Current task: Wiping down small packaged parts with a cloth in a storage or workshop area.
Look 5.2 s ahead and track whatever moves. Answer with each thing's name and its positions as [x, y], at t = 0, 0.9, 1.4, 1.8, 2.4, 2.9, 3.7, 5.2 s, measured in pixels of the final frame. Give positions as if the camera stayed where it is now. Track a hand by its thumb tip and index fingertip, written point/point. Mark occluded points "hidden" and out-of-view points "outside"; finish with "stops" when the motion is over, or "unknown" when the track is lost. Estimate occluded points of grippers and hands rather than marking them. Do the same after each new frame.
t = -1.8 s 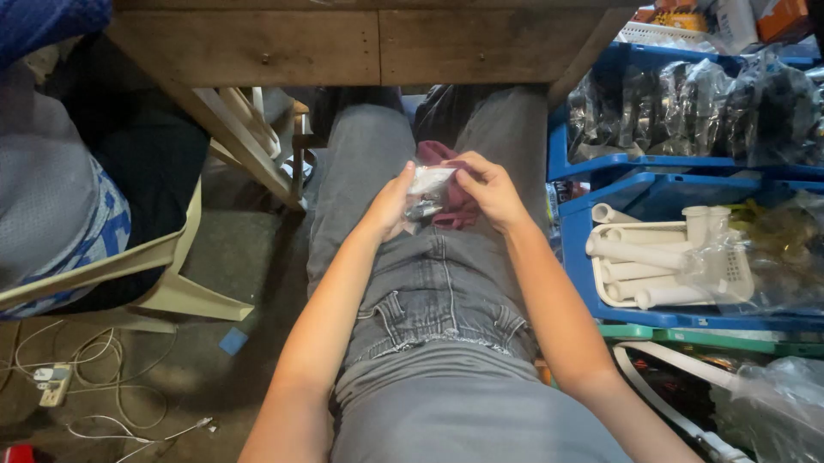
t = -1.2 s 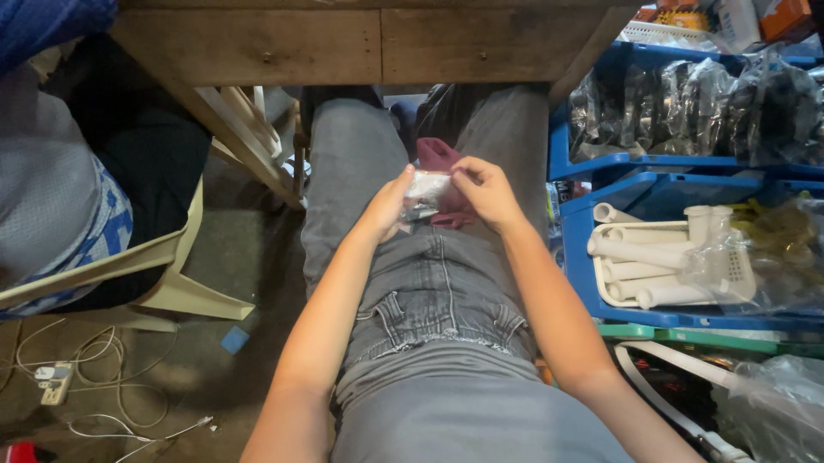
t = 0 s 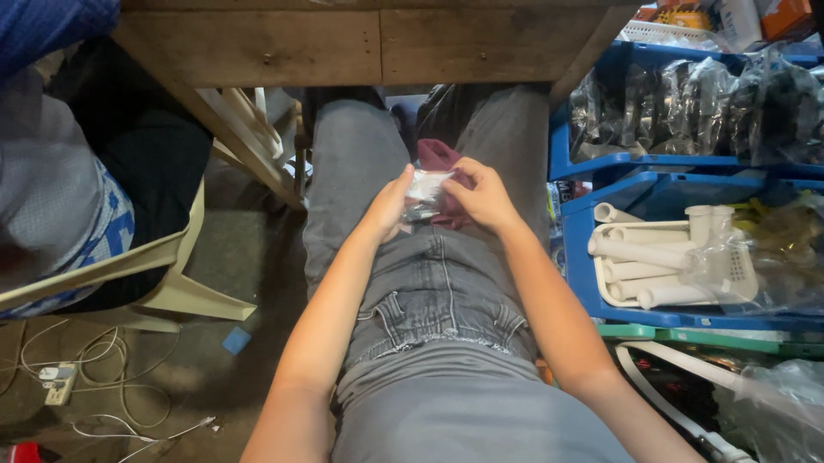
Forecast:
small clear plastic parts packet with white card: [426, 194] [425, 197] [431, 191] [403, 181] [391, 174] [408, 186] [388, 158] [382, 172]
maroon cloth: [448, 180] [447, 179] [457, 190] [454, 184] [455, 172] [425, 147] [427, 187] [427, 185]
left hand: [415, 163]/[420, 179] [421, 164]/[420, 178] [425, 161]/[425, 171] [361, 147]/[406, 143] [367, 160]/[407, 157] [384, 148]/[420, 159] [373, 148]/[404, 158] [360, 147]/[399, 149]
right hand: [439, 193]/[445, 190] [444, 184]/[458, 191] [458, 171]/[458, 169] [476, 134]/[469, 136] [396, 181]/[389, 142] [426, 163]/[427, 118] [407, 181]/[395, 161] [414, 217]/[424, 140]

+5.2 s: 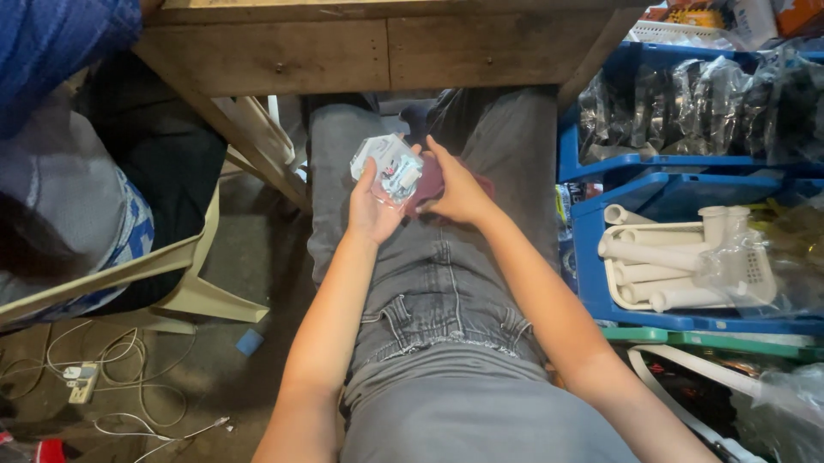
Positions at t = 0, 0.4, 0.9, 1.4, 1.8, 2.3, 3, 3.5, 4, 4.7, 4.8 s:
small clear plastic parts packet with white card: [388, 170] [388, 163] [403, 163] [400, 161] [402, 160] [392, 161] [390, 163] [397, 168] [402, 170] [454, 207] [455, 207]
maroon cloth: [433, 183] [441, 181] [449, 188] [452, 194] [451, 194] [448, 192] [453, 194] [454, 199] [496, 172] [534, 283] [534, 283]
left hand: [365, 145]/[404, 147] [363, 140]/[397, 138] [395, 160]/[397, 145] [408, 167]/[393, 143] [414, 168]/[397, 144] [409, 168]/[385, 142] [409, 170]/[383, 145] [415, 175]/[392, 148] [403, 168]/[397, 153] [467, 212]/[456, 191] [471, 215]/[460, 194]
right hand: [420, 214]/[430, 137] [416, 199]/[431, 157] [434, 181]/[438, 161] [443, 160]/[452, 151] [459, 153]/[448, 146] [439, 192]/[433, 157] [429, 186]/[425, 159] [422, 184]/[426, 178] [475, 114]/[477, 138] [496, 71]/[491, 84] [497, 75]/[491, 88]

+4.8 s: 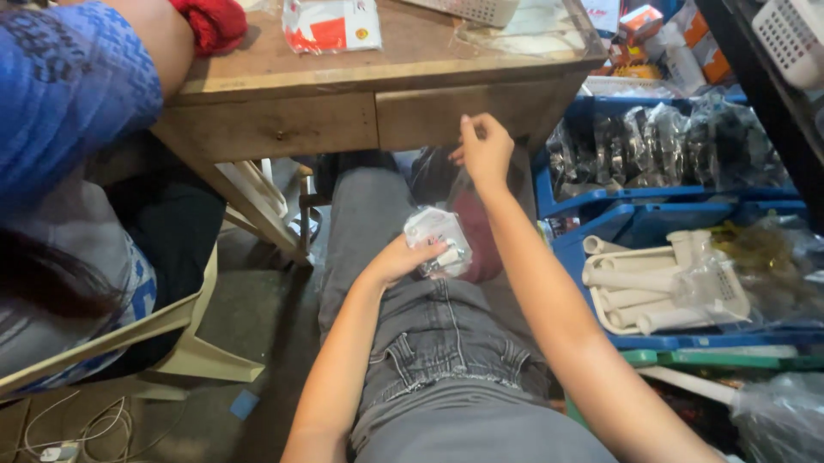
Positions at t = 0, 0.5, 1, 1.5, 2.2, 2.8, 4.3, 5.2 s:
small clear plastic parts packet with white card: [438, 242] [443, 257] [439, 266] [431, 268] [433, 266] stops
wooden desk drawer: [467, 116] [489, 203] [474, 238] stops
left hand: [452, 248]/[442, 229] [449, 283]/[456, 266] [452, 281]/[441, 269] [465, 280]/[433, 273] [467, 276]/[437, 268] [462, 274]/[439, 265] [469, 276]/[439, 268] [463, 276]/[430, 274]
right hand: [466, 120]/[461, 131] [481, 222]/[481, 226] [477, 208]/[454, 197] [407, 197]/[399, 189] [413, 194]/[405, 171] [413, 194]/[404, 176] [413, 210]/[404, 182] [483, 246]/[480, 266]

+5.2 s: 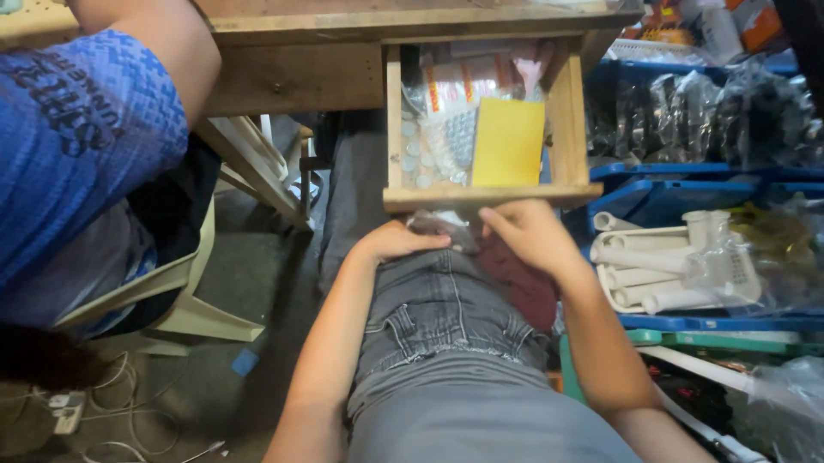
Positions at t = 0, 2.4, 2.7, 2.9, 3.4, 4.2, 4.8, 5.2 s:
small clear plastic parts packet with white card: [443, 229] [447, 218] [448, 219] [449, 213] [428, 207] [439, 227] [450, 215] [432, 199]
maroon cloth: [521, 280] [521, 280] [521, 280] [521, 280] [514, 208] [455, 201] [475, 186] [481, 195]
wooden desk drawer: [491, 198] [491, 75] stops
left hand: [470, 243]/[434, 241] [466, 228]/[455, 210] [456, 232]/[451, 213] [456, 217]/[448, 202] [399, 174]/[424, 185] [435, 188]/[440, 208] [448, 192]/[450, 215] [427, 184]/[414, 178]

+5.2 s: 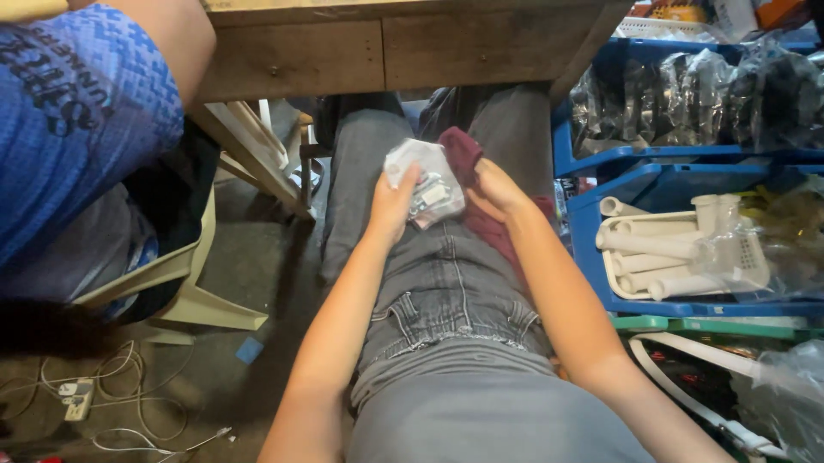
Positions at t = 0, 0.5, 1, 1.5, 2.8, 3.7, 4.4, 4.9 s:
small clear plastic parts packet with white card: [425, 183] [430, 187] [433, 190] [448, 199] [438, 179] stops
left hand: [420, 167]/[407, 162] [435, 176]/[420, 155] [425, 182]/[427, 164] [451, 194]/[447, 159] [430, 176]/[431, 165] [412, 168]/[422, 167] [438, 184]/[430, 169] [425, 178]/[429, 172]
right hand: [445, 174]/[440, 150] [451, 182]/[451, 164] [463, 162]/[460, 171] [457, 164]/[460, 166] [470, 147]/[457, 165] [479, 148]/[463, 164] [462, 142]/[459, 161] [459, 144]/[457, 161]

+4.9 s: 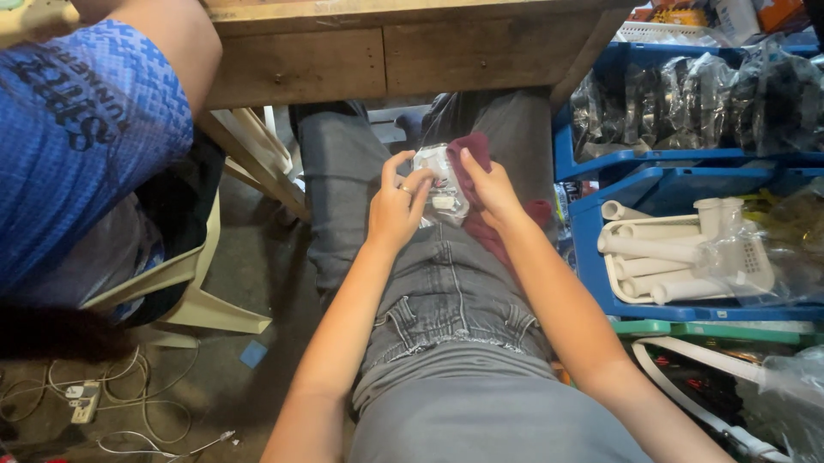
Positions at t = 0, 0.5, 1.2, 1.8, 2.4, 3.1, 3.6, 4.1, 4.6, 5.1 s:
left hand: [427, 182]/[431, 177] [431, 184]/[437, 172] [429, 181]/[429, 170] [443, 197]/[423, 165] [438, 187]/[427, 178] [433, 184]/[418, 180] [438, 185]/[421, 180] [436, 187]/[419, 183] [436, 187]/[419, 184] [439, 187]/[417, 193]

